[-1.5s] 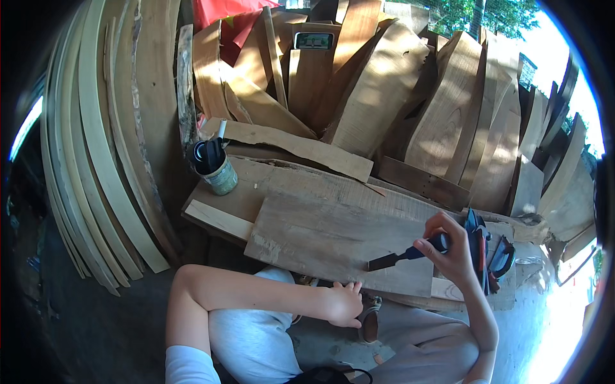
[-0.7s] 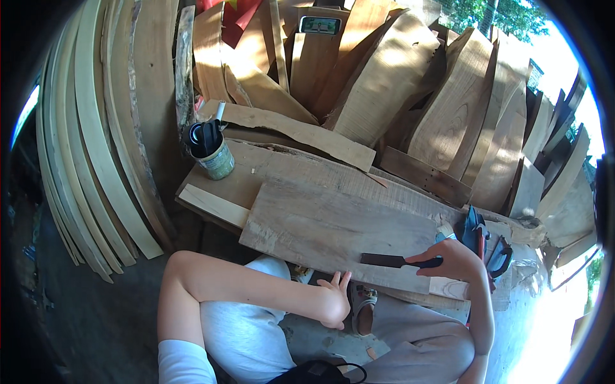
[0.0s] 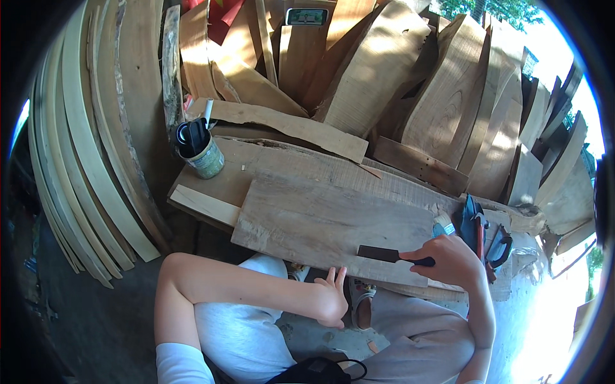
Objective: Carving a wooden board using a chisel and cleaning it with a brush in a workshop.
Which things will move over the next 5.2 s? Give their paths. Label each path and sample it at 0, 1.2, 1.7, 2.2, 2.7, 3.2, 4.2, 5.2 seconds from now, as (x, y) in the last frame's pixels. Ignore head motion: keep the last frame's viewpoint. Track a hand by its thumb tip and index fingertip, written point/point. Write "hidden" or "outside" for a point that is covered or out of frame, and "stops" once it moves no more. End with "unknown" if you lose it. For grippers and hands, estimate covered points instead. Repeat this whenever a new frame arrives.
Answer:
blue-handled chisel: (398, 256) (370, 251) (353, 251) (384, 256) (400, 257) (392, 256) (392, 260) (390, 254)
left hand: (340, 326)/(329, 291) (345, 327)/(339, 298) (343, 326)/(336, 298) (337, 328)/(333, 300) (340, 330)/(335, 303) (341, 328)/(338, 299) (344, 326)/(338, 299) (348, 319)/(344, 294)
right hand: (417, 270)/(405, 257) (384, 268)/(373, 252) (368, 268)/(359, 253) (398, 270)/(389, 258) (410, 270)/(401, 258) (404, 270)/(393, 257) (405, 272)/(394, 259) (404, 268)/(396, 253)

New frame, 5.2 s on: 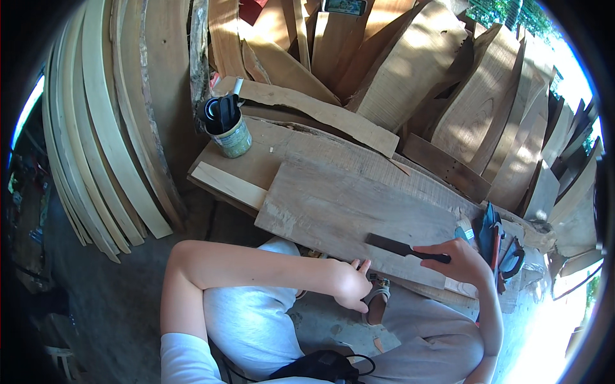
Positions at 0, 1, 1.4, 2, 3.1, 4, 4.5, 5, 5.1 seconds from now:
blue-handled chisel: (409, 251) (389, 227) (380, 219) (368, 211) (445, 203) (458, 206) stops
left hand: (361, 312)/(358, 287) (345, 291)/(357, 260) (347, 289)/(352, 264) (346, 285)/(350, 268) (365, 267)/(353, 253) (431, 253)/(434, 239) (456, 274)/(466, 263) stops
right hand: (422, 266)/(415, 250) (401, 243)/(396, 229) (393, 233)/(389, 221) (381, 227)/(379, 216) (447, 214)/(444, 202) (391, 343)/(396, 320) (416, 354)/(420, 340) (410, 356)/(412, 342) (406, 359)/(408, 346)

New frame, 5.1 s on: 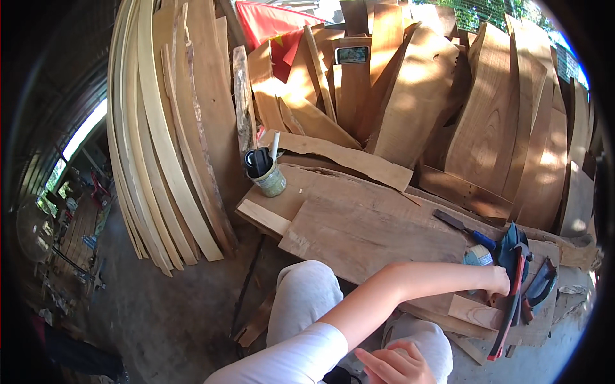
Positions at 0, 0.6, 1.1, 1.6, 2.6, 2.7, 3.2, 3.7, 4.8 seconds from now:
wooden-handled paintbrush: (483, 261) (483, 249) (349, 229) (351, 226) (280, 216) (307, 212) (442, 254) (282, 196) (282, 189)
left hand: (487, 304)/(496, 297) (486, 222)/(483, 212) (334, 206)/(331, 199) (343, 211)/(338, 202) (282, 206)/(279, 197) (308, 202)/(304, 193) (445, 239)/(442, 232) (283, 185)/(280, 180) (282, 175)/(280, 172)
right hand: (375, 368)/(371, 349) (364, 362)/(362, 344) (354, 353)/(346, 330) (344, 351)/(337, 325) (348, 357)/(342, 331) (348, 356)/(341, 331) (342, 352)/(339, 329) (345, 356)/(345, 334) (348, 353)/(346, 334)

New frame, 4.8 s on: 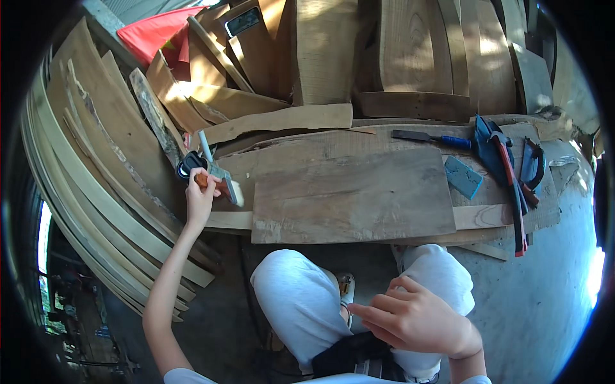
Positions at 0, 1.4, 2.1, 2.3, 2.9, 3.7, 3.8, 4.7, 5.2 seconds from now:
wooden-handled paintbrush: (221, 187) (285, 162) (246, 184) (241, 176) (383, 181) (429, 179) (433, 181) (359, 189) (275, 218)
left hand: (212, 174)/(209, 172) (271, 151)/(272, 148) (231, 169)/(232, 170) (235, 166)/(232, 163) (371, 164)/(369, 164) (421, 156)/(420, 159) (429, 160)/(427, 163) (342, 174)/(349, 174) (251, 203)/(257, 206)
right hand: (369, 327)/(356, 309) (375, 340)/(308, 362) (365, 320)/(342, 309) (356, 328)/(353, 309) (361, 336)/(350, 315) (359, 335)/(341, 319) (358, 335)/(341, 319) (372, 327)/(361, 312) (392, 328)/(378, 310)

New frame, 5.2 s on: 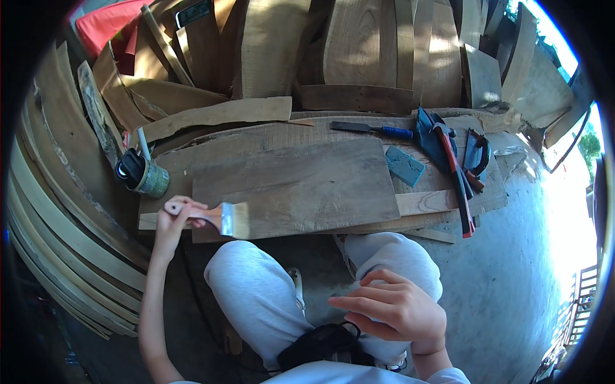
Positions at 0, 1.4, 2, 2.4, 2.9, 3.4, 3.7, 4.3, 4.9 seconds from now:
blue-handled chisel: (373, 130) (385, 126) (354, 189) (347, 198) (336, 207) (354, 202) (335, 201) (347, 191) (342, 183)
wooden-handled paintbrush: (212, 216) (204, 217) (204, 216) (203, 217) (204, 215) (210, 212) (210, 213) (201, 214) (194, 218)
left hand: (187, 202)/(194, 205) (183, 217)/(201, 211) (185, 217)/(202, 210) (183, 218)/(201, 212) (187, 217)/(203, 209) (193, 213)/(209, 205) (198, 213)/(213, 205) (180, 213)/(198, 207) (172, 218)/(189, 213)
right hand: (350, 317)/(332, 300) (417, 138)/(418, 124) (412, 166)/(403, 177) (379, 193)/(384, 194) (367, 206)/(367, 202) (378, 200)/(377, 196) (363, 200)/(363, 196) (376, 189)/(375, 185) (366, 180)/(366, 178)

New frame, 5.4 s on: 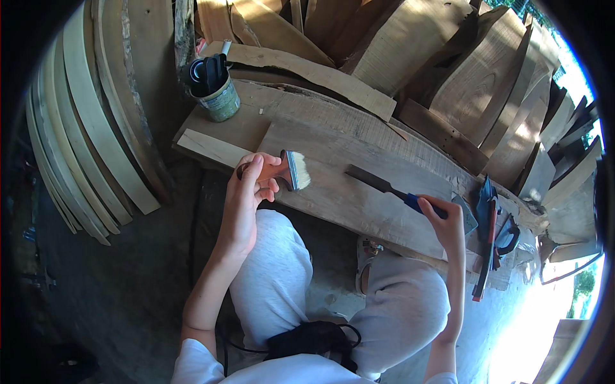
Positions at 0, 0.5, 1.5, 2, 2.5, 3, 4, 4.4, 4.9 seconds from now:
blue-handled chisel: (396, 192) (384, 180) (406, 203) (390, 189) (375, 177) (434, 251) (430, 263) (424, 258) (420, 258)
blue sanding sponge: (465, 215) (453, 202) (444, 198) (444, 198) (448, 201) (440, 205) stops
left hand: (257, 157)/(274, 161) (260, 157)/(276, 161) (259, 156)/(277, 161) (258, 158)/(276, 163) (267, 156)/(284, 161) (245, 158)/(265, 162) (256, 153)/(275, 159) stops
right hand: (422, 202)/(420, 199) (409, 189)/(409, 188) (429, 212)/(429, 210) (414, 199)/(415, 198) (401, 189)/(403, 189) (453, 265)/(451, 266) (450, 274)/(449, 267) (445, 271)/(444, 262) (439, 271)/(441, 261)

